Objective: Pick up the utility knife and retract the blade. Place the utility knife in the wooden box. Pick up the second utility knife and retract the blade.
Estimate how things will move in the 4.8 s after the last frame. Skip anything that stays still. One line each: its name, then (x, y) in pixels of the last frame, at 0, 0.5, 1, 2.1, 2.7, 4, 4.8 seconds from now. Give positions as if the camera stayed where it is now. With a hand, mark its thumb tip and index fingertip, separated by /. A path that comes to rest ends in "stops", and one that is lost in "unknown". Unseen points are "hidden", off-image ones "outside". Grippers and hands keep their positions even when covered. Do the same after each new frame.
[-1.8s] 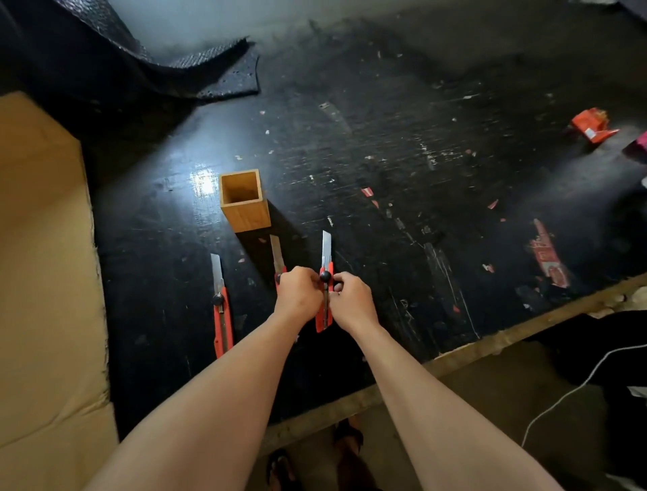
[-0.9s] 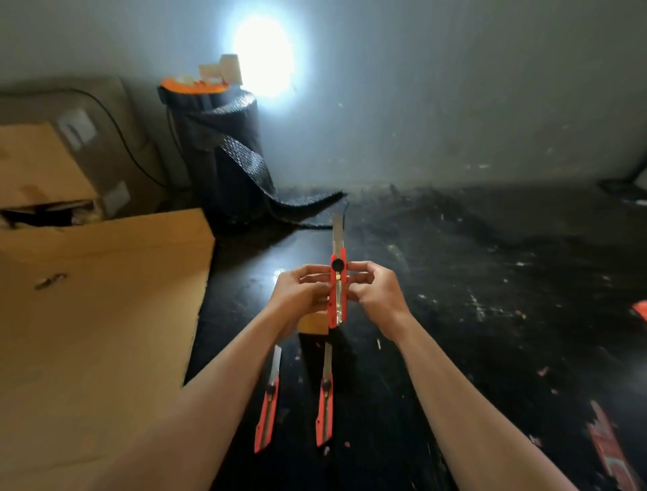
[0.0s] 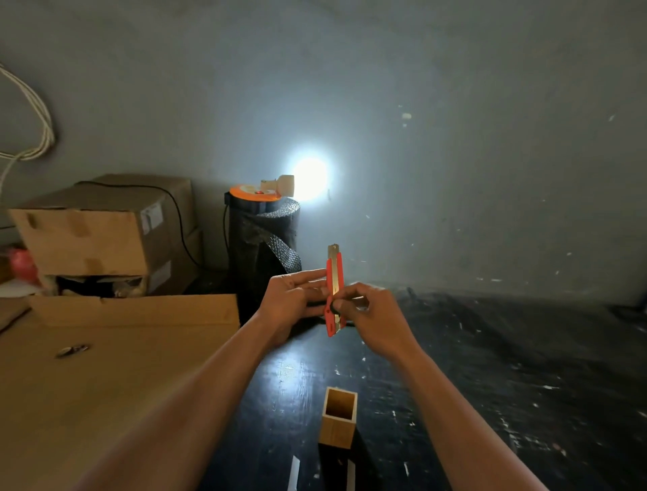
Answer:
red utility knife: (335, 291) (339, 278) (344, 281) (342, 311) (349, 357) (349, 394) (349, 394)
red utility knife: (351, 477) (351, 477) (351, 477) (351, 477) (351, 477) (351, 477) outside
left hand: (328, 294)/(333, 276) (333, 282)/(335, 265) (336, 285)/(338, 266) (331, 315)/(336, 299) (334, 392)/(326, 366) (343, 423)/(320, 383) outside
right hand: (337, 299)/(334, 299) (333, 304)/(343, 290) (340, 307)/(341, 292) (347, 305)/(357, 284) (350, 352)/(355, 347) (365, 399)/(368, 389) outside

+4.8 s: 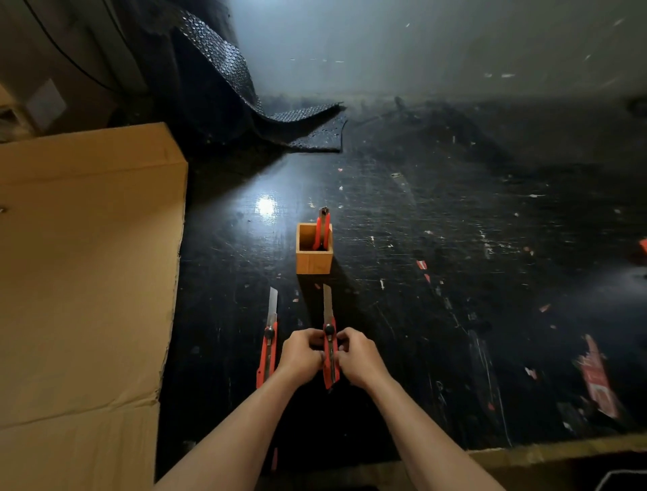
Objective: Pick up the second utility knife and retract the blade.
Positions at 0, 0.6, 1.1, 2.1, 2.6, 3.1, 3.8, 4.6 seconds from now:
red utility knife: (330, 345) (321, 282) (296, 210) (301, 147) (293, 139) (293, 126) (297, 132) (306, 164)
left hand: (326, 355)/(331, 336) (315, 286)/(321, 258) (296, 216)/(304, 177) (298, 172)/(305, 131) (294, 164)/(297, 126) (294, 155)/(290, 108) (294, 155)/(293, 113) (303, 188)/(300, 156)
right hand: (333, 351)/(331, 337) (332, 280)/(332, 260) (314, 168)/(309, 150) (315, 161)/(305, 141) (311, 186)/(301, 161) (300, 175)/(311, 152) (307, 177)/(307, 156) (309, 160)/(313, 152)

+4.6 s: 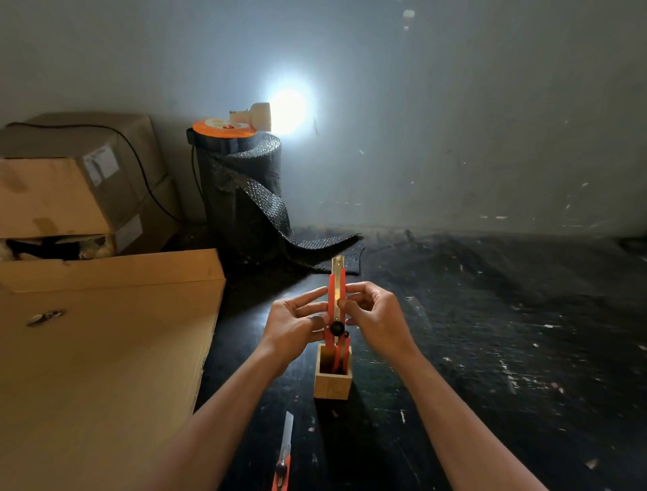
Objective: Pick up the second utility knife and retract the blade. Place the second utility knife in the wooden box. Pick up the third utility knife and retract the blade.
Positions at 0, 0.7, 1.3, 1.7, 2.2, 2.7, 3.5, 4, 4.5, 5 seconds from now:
red utility knife: (337, 303) (332, 341) (328, 352) stops
red utility knife: (282, 467) (282, 467) (282, 467) (282, 467) (282, 467) outside (317, 336) (341, 302) (339, 295) (339, 283)
left hand: (331, 318)/(329, 291) (330, 375)/(317, 339) (324, 373)/(319, 348) (299, 409)/(294, 385) outside/(272, 483) outside (307, 370)/(313, 337) (326, 337)/(337, 303) (329, 326)/(336, 295) (332, 309)/(338, 279)
right hand: (337, 297)/(341, 290) (328, 332)/(336, 336) (339, 348)/(334, 345) (327, 397)/(327, 388) outside outside (322, 353)/(328, 342) (340, 284)/(344, 272) (339, 297)/(339, 283) (339, 318)/(337, 294)

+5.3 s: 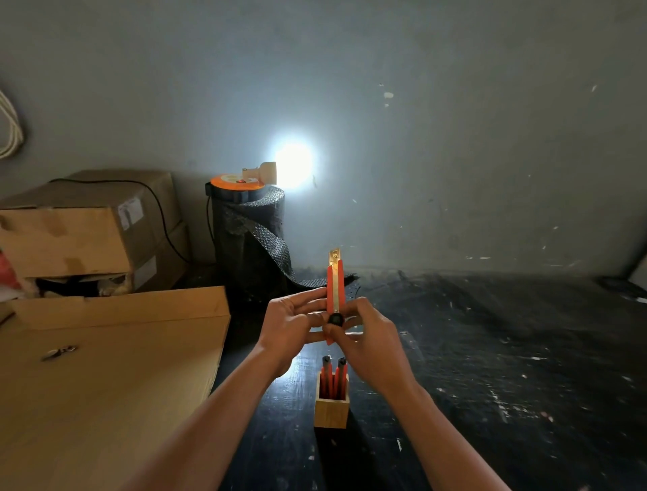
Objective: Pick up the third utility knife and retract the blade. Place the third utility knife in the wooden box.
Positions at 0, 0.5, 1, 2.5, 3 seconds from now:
red utility knife: (335, 296) (334, 295) (334, 296) (344, 354) (340, 379)
left hand: (327, 320)/(333, 293) (326, 314)/(330, 291) (326, 316)/(331, 293) (328, 395)/(313, 365) (329, 400)/(322, 373)
right hand: (326, 324)/(336, 311) (334, 324)/(335, 301) (336, 325)/(334, 306) (345, 346)/(346, 345) (344, 373)/(341, 373)

